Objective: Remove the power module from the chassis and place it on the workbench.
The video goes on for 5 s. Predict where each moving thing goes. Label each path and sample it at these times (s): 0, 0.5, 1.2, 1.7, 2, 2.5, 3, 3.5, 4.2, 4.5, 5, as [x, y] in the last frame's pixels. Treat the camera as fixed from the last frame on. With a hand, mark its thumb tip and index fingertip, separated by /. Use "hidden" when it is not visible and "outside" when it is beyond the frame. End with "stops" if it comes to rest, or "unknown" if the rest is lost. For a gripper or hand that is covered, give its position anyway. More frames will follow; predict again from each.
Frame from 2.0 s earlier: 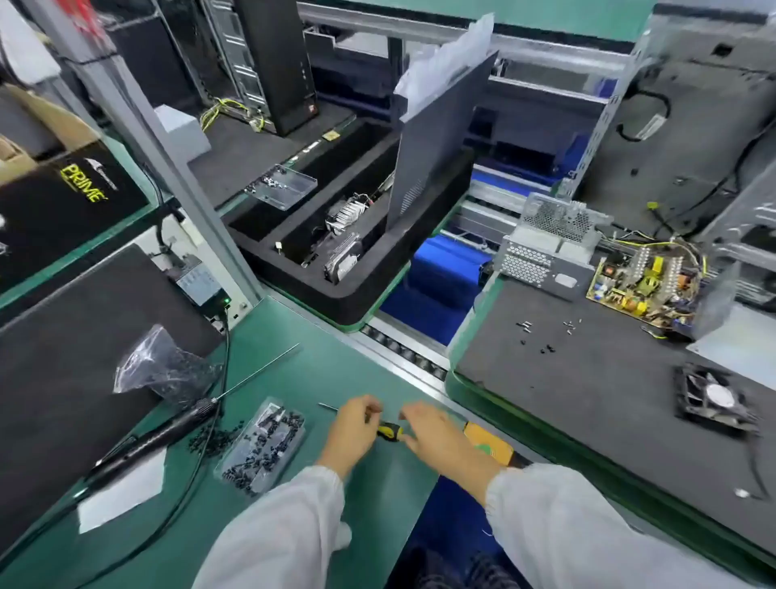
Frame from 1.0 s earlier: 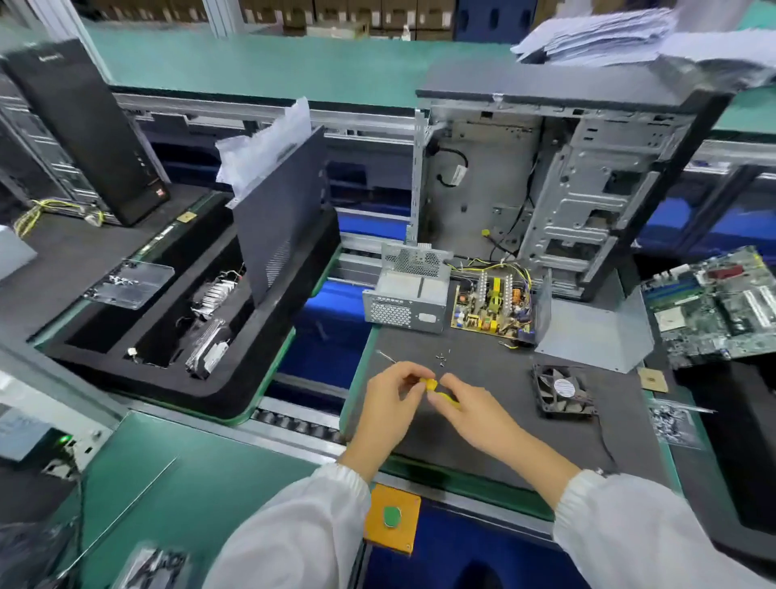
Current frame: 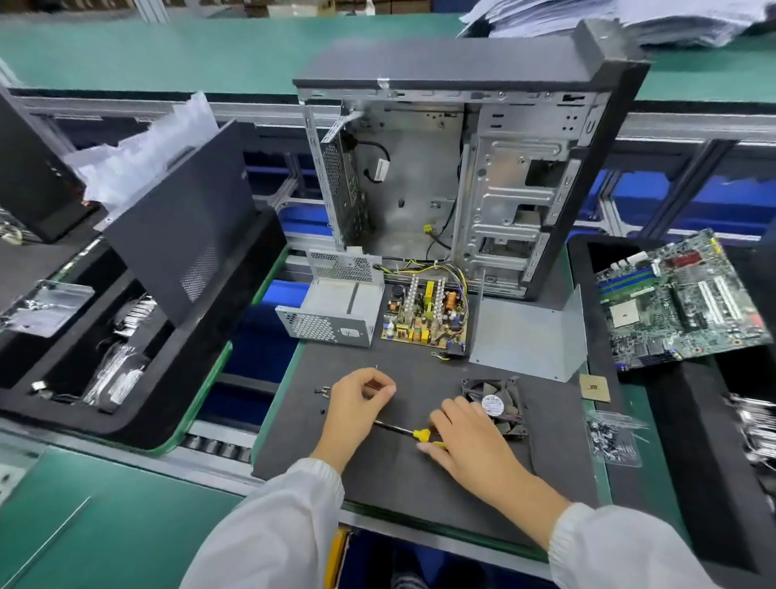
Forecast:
yellow and black screwdriver: [421, 435] [424, 433] [424, 433] [424, 433] [424, 433] [424, 433] [457, 347] [477, 348] [470, 348] [476, 291] [433, 300]
black cooling fan: [493, 407] [493, 407] [498, 404] [519, 383] [519, 347] [517, 334] stops
perforated metal power supply housing: [333, 301] [333, 301] [333, 301] [338, 297] [342, 299] [344, 299] [332, 292] [431, 394] [451, 405] [445, 410] [445, 410]
left hand: [390, 387]/[395, 389] [415, 319]/[410, 299] [441, 319]/[443, 308] [353, 300]/[348, 292] [319, 301]/[302, 299] [316, 306]/[313, 317] [275, 294]/[275, 301] [376, 383]/[369, 390] [436, 426]/[431, 452] [401, 307]/[407, 326] [408, 304]/[407, 303]
right hand: [416, 441]/[432, 425] [516, 340]/[518, 336] [502, 434]/[492, 367] [519, 410]/[513, 348] [520, 377]/[526, 330] [430, 444]/[444, 414] [451, 356]/[456, 348] [467, 357]/[481, 365] [468, 357]/[451, 346] [459, 297]/[471, 309] [428, 308]/[440, 309]

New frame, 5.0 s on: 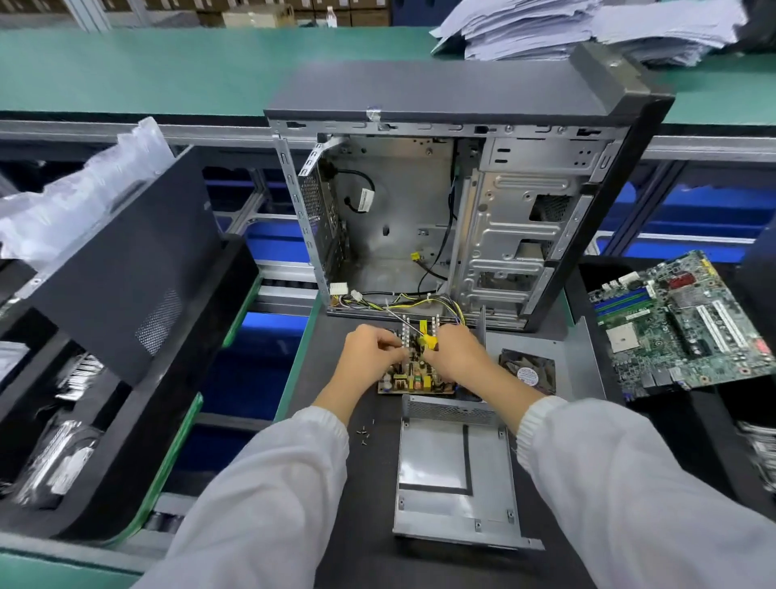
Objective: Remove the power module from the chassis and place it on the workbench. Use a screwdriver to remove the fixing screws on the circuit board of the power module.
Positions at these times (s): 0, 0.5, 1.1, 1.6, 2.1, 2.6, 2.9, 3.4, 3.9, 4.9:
yellow and black screwdriver: [429, 341] [434, 310] [503, 421] [481, 446] [471, 452] [508, 358] [503, 369] [553, 380] [512, 480] [515, 440]
power supply circuit board with wires: [418, 361] [414, 340] [468, 447] [455, 464] [453, 465] [463, 467] [463, 465] [455, 471] stops
left hand: [404, 351]/[402, 349] [411, 359]/[390, 285] [470, 476]/[466, 383] [447, 493]/[453, 402] [409, 428]/[415, 401] [453, 473]/[423, 428] [453, 451]/[452, 400] [439, 452]/[445, 408] [448, 451]/[400, 462] [440, 431]/[411, 462]
right hand: [426, 351]/[440, 355] [429, 325]/[450, 335] [494, 434]/[512, 431] [475, 455]/[495, 468] [469, 456]/[486, 468] [479, 372]/[521, 372] [491, 387]/[506, 389] [526, 378]/[535, 390] [480, 503]/[504, 507] [488, 448]/[497, 462]

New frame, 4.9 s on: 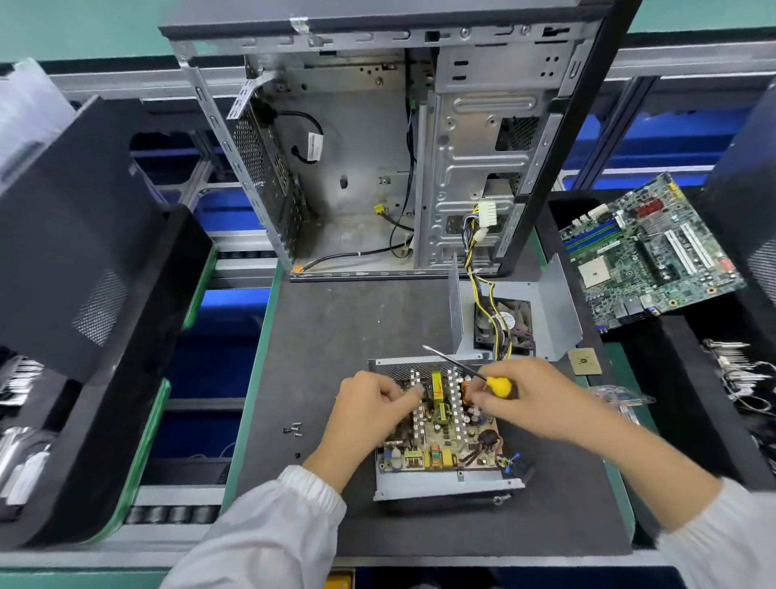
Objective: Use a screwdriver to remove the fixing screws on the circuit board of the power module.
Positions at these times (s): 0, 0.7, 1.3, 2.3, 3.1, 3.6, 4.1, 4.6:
yellow and black screwdriver: [497, 385] [461, 399] [481, 415] [471, 405] [474, 407] [459, 388] [440, 395] [424, 400]
left hand: [420, 387]/[394, 422] [367, 419]/[383, 413] [384, 425]/[383, 406] [384, 426]/[383, 431] [387, 432]/[383, 431] [335, 387]/[330, 380] [319, 428]/[317, 427] [333, 421]/[326, 423]
right hand: [470, 397]/[481, 410] [450, 401]/[475, 421] [462, 421]/[486, 436] [461, 414]/[467, 424] [458, 412]/[470, 426] [437, 400]/[456, 399] [425, 413]/[439, 409] [409, 412]/[414, 408]

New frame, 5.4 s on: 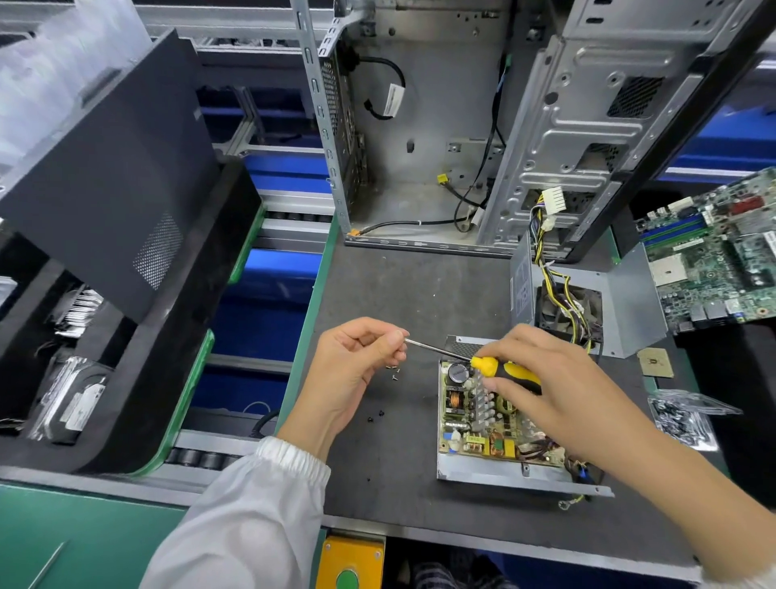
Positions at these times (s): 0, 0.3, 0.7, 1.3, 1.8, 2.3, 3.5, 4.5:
yellow and black screwdriver: [485, 366] [484, 359] [482, 367] [519, 394] [480, 444] [469, 443] [470, 434] [482, 424]
small screw: [404, 339] [405, 344] [405, 344] [403, 360] [436, 444] [439, 445] stops
left hand: [400, 337]/[409, 337] [400, 341]/[409, 340] [399, 338]/[408, 339] [398, 367]/[406, 369] [431, 454]/[435, 440] [434, 448]/[438, 441] [435, 443]/[434, 441] [446, 447]/[441, 440]
right hand: [481, 381]/[469, 362] [489, 365]/[460, 344] [479, 384]/[482, 377] [512, 409]/[502, 387] [562, 451]/[529, 464] [534, 441]/[514, 456] [484, 419]/[477, 423] [465, 430]/[459, 406]

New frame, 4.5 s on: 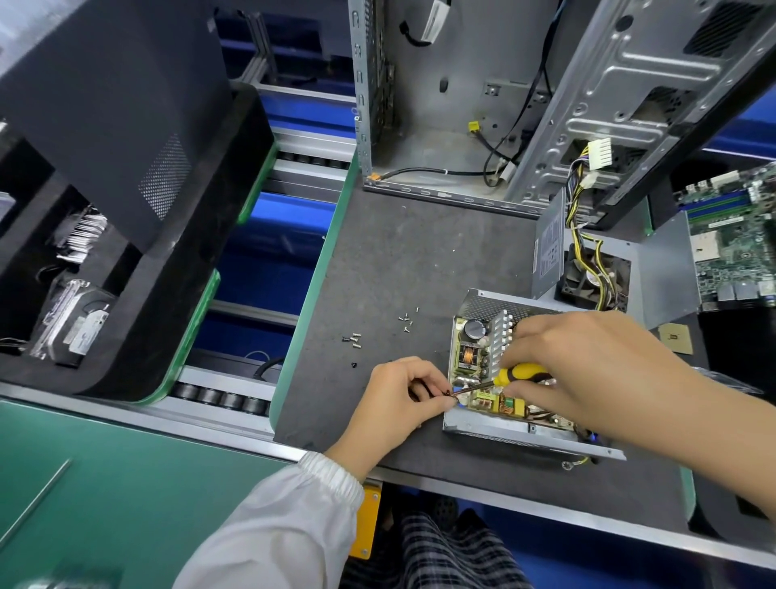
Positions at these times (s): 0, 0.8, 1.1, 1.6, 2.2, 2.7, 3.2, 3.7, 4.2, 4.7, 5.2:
small screw: [451, 393] [445, 382] [443, 381] [442, 381] [443, 379] [448, 380] [449, 382] [450, 399] stops
left hand: [456, 402]/[452, 394] [446, 387]/[438, 388] [444, 387]/[437, 386] [444, 387]/[440, 385] [439, 384]/[442, 380] [448, 385]/[444, 384] [455, 398]/[446, 379] [449, 403]/[446, 390] [447, 401]/[448, 390] stops
right hand: [486, 381]/[479, 359] [503, 373]/[498, 362] [506, 374]/[500, 365] [507, 379]/[501, 364] [513, 377]/[504, 364] [507, 375]/[498, 362] [507, 378]/[504, 361] [488, 384]/[495, 372] [485, 380]/[488, 366] [486, 373]/[491, 370] [496, 375]/[510, 382]

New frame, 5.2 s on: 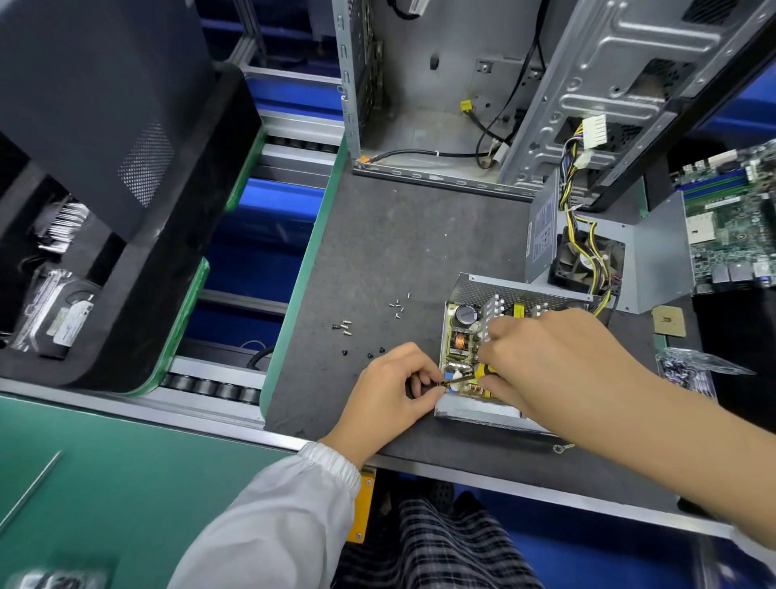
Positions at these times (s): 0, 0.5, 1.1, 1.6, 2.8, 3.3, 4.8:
yellow and black screwdriver: [481, 370] [472, 369] stops
left hand: [438, 387]/[438, 383] [439, 388]/[439, 383] [439, 388]/[441, 382] [427, 387]/[439, 382] [439, 391]/[442, 384] [441, 390]/[440, 385] [378, 332]/[377, 331]
right hand: [486, 360]/[500, 368] [511, 350]/[475, 344] [491, 342]/[484, 350] [484, 339]/[492, 358] [476, 329]/[474, 334] [465, 340]/[493, 348] [513, 343]/[475, 331]

